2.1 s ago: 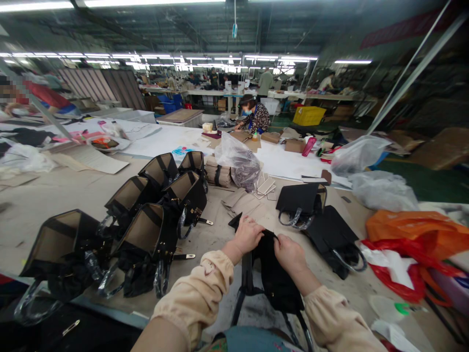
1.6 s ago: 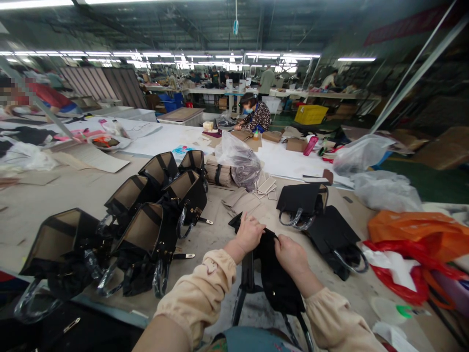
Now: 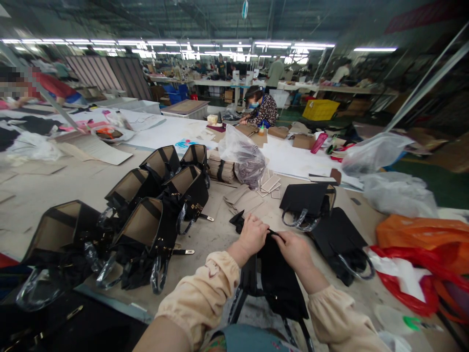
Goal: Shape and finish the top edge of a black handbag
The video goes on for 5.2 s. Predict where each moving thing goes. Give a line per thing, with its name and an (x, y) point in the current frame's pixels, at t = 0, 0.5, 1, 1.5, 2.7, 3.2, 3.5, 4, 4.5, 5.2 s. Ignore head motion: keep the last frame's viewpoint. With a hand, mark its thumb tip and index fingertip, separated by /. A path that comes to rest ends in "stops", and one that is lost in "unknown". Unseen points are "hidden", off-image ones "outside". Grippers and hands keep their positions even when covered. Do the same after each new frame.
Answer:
left hand: (268, 231)/(269, 229) (269, 231)/(268, 230) (267, 231)/(267, 225) (266, 235)/(266, 224) (265, 233)/(266, 227) (268, 235)/(268, 236) (269, 235)/(269, 234) (268, 232)/(271, 235) (267, 231)/(269, 233) (260, 231)/(256, 234)

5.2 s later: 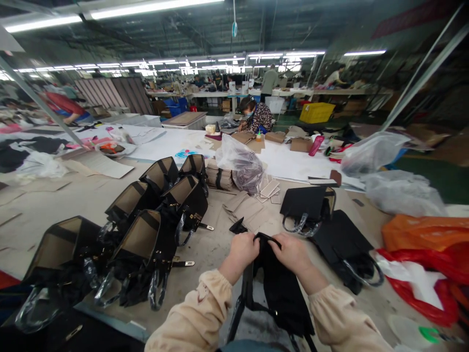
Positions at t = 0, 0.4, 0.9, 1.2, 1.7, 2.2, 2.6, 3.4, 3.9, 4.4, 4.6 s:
left hand: (258, 239)/(255, 243) (260, 243)/(257, 245) (259, 246)/(256, 245) (260, 245)/(257, 246) (257, 243)/(256, 245) (257, 244)/(255, 245) (256, 244)/(252, 247) (255, 238)/(252, 242) (258, 239)/(253, 243) (264, 251)/(260, 254) (263, 250)/(259, 253)
right hand: (272, 240)/(271, 241) (267, 242)/(264, 234) (264, 238)/(263, 237) (265, 237)/(264, 237) (263, 238)/(262, 236) (264, 237)/(263, 238) (262, 237)/(263, 242) (264, 242)/(262, 238) (282, 268)/(284, 265) (293, 269)/(291, 273) (292, 270)/(290, 273)

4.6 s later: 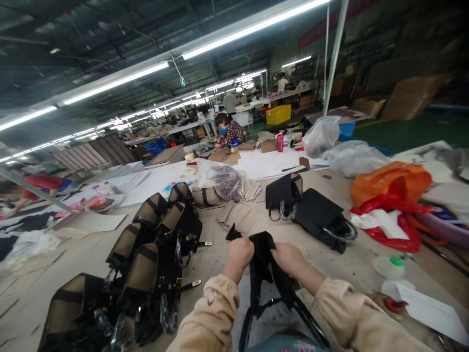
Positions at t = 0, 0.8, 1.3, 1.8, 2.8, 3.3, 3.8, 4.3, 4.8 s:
left hand: (247, 242)/(247, 247) (248, 242)/(246, 245) (247, 240)/(248, 240) (248, 241)/(248, 237) (247, 240)/(248, 241) (246, 239)/(249, 242) (246, 237)/(248, 239) (248, 237)/(250, 237) (249, 238)/(249, 241)
right hand: (273, 249)/(275, 253) (273, 251)/(274, 254) (273, 251)/(274, 254) (273, 251)/(275, 254) (267, 250)/(267, 238) (256, 238)/(253, 236) stops

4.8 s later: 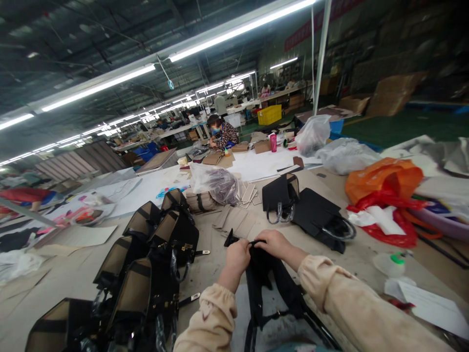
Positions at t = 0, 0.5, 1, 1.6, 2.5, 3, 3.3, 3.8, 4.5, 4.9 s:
black handbag: (271, 279) (272, 277) (272, 277) (270, 278) (271, 280) (272, 283) (272, 285) (274, 296) hidden hidden
left hand: (249, 246)/(250, 248) (252, 245)/(254, 246) (253, 243)/(254, 246) (240, 232)/(246, 237) (247, 244)/(247, 248) (250, 254)/(246, 256) (250, 269)/(243, 263) (252, 330)/(249, 320) unknown
right hand: (256, 244)/(255, 242) (256, 243)/(255, 243) (270, 258)/(265, 245) (270, 251)/(270, 252) (273, 261)/(270, 247) (296, 293)/(292, 267) (321, 304)/(311, 296) (318, 302)/(302, 291) unknown

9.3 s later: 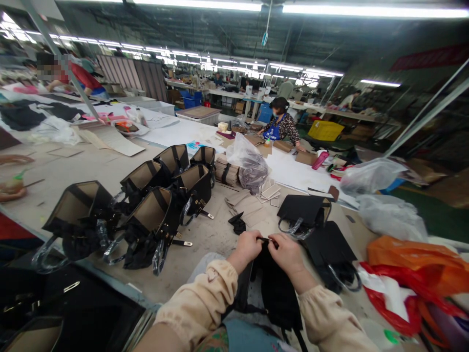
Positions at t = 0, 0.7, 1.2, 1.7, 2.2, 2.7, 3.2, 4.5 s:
right hand: (272, 242)/(268, 239) (275, 242)/(269, 238) (270, 241)/(266, 237) (275, 242)/(271, 239) (279, 242)/(281, 246) (268, 240)/(265, 241) (268, 239)/(266, 241) (288, 246)/(288, 240)

